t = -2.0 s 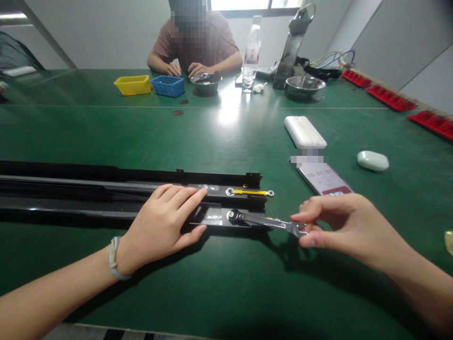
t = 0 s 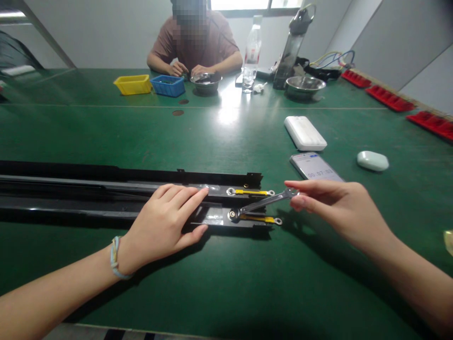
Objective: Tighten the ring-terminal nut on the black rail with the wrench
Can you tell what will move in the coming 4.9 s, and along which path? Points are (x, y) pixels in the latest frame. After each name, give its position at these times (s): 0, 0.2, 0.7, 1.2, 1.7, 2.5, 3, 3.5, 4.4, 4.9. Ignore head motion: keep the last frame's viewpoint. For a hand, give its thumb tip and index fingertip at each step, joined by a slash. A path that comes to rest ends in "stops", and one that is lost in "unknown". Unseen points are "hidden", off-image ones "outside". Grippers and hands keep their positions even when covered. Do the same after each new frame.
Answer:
silver combination wrench: (265, 202) (265, 202) (266, 216) (264, 207) (265, 204) (264, 204) (265, 203) (263, 207) (263, 206) (264, 212)
right hand: (290, 200)/(282, 187) (289, 198)/(281, 186) (288, 232)/(297, 224) (287, 210)/(288, 201) (285, 205)/(285, 195) (285, 206)/(286, 195) (285, 204)/(285, 195) (285, 215)/(284, 201) (286, 208)/(281, 195) (283, 224)/(285, 217)

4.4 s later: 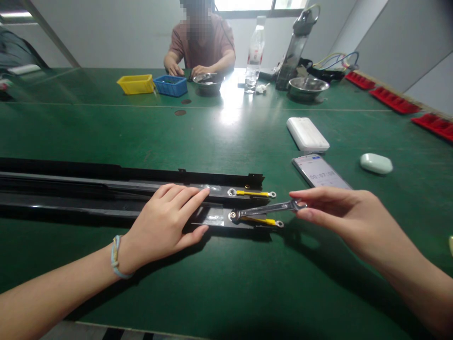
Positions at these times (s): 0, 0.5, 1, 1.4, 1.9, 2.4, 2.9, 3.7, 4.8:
silver combination wrench: (269, 209) (271, 215) (270, 209) (261, 205) (263, 212) (265, 223) (264, 213) (264, 212) (261, 206)
right hand: (293, 212)/(287, 198) (290, 228)/(292, 221) (292, 215)/(287, 205) (284, 202)/(280, 188) (289, 216)/(285, 203) (289, 245)/(294, 234) (288, 218)/(284, 208) (286, 219)/(288, 208) (283, 205)/(282, 194)

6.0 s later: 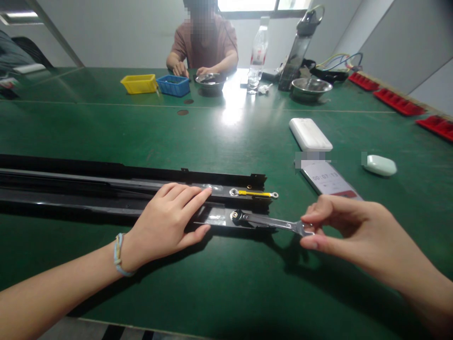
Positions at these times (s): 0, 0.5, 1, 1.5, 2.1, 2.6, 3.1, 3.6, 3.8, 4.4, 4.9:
silver combination wrench: (273, 223) (269, 210) (268, 209) (273, 223) (270, 214) (270, 208) (275, 218) (276, 221) (274, 217) (270, 212) (275, 220)
right hand: (298, 245)/(309, 233) (295, 214)/(295, 202) (295, 211)/(294, 200) (298, 245)/(311, 233) (297, 226)/(302, 215) (295, 207)/(294, 196) (300, 234)/(308, 219) (302, 244)/(313, 229) (299, 232)/(308, 218) (297, 213)/(297, 204) (299, 236)/(310, 228)

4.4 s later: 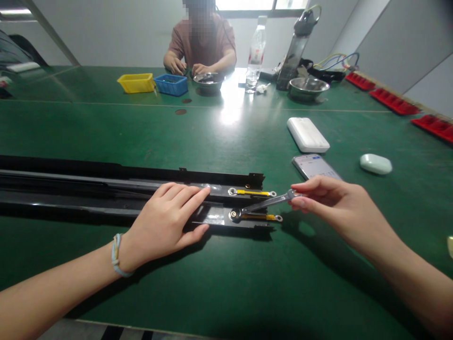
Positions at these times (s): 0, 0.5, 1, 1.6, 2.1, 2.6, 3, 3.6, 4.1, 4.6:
silver combination wrench: (266, 203) (270, 210) (269, 207) (266, 203) (268, 212) (268, 207) (264, 200) (266, 207) (267, 213) (261, 199)
right hand: (290, 203)/(291, 195) (292, 223)/(302, 217) (292, 217)/(296, 206) (288, 204)/(290, 193) (290, 228)/(303, 222) (289, 216)/(293, 207) (287, 198)/(286, 187) (287, 218)/(296, 207) (286, 229)/(303, 223) (285, 195)/(285, 186)

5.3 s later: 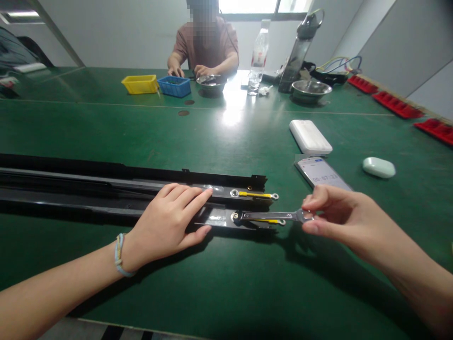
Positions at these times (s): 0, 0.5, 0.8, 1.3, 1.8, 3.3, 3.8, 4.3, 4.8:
silver combination wrench: (273, 216) (276, 228) (278, 217) (270, 215) (278, 220) (272, 217) (272, 212) (266, 202) (271, 222)
left hand: (209, 223)/(212, 192) (208, 227)/(212, 195) (210, 231)/(213, 197) (207, 233)/(211, 200) (213, 224)/(216, 194) (210, 221)/(213, 192) stops
right hand: (298, 231)/(310, 216) (300, 252)/(315, 234) (305, 227)/(309, 211) (296, 212)/(296, 202) (303, 241)/(321, 227) (295, 234)/(313, 225) (292, 222)/(305, 213) (292, 198)/(288, 189) (292, 240)/(309, 228)

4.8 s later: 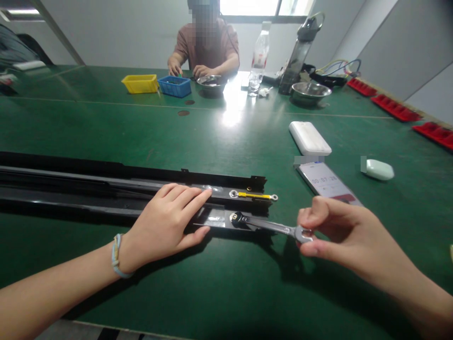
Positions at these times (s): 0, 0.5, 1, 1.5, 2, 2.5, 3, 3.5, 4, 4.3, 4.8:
silver combination wrench: (272, 227) (269, 212) (268, 211) (272, 229) (269, 208) (271, 217) (273, 224) (270, 216) (268, 208) (270, 217) (270, 226)
right hand: (294, 246)/(311, 234) (293, 217)/(298, 208) (294, 213)/(297, 205) (292, 251)/(313, 242) (293, 205)/(296, 200) (297, 221)/(309, 216) (298, 243)/(320, 234) (295, 227)/(307, 217) (293, 204)/(293, 196) (295, 221)/(306, 215) (296, 241)/(313, 235)

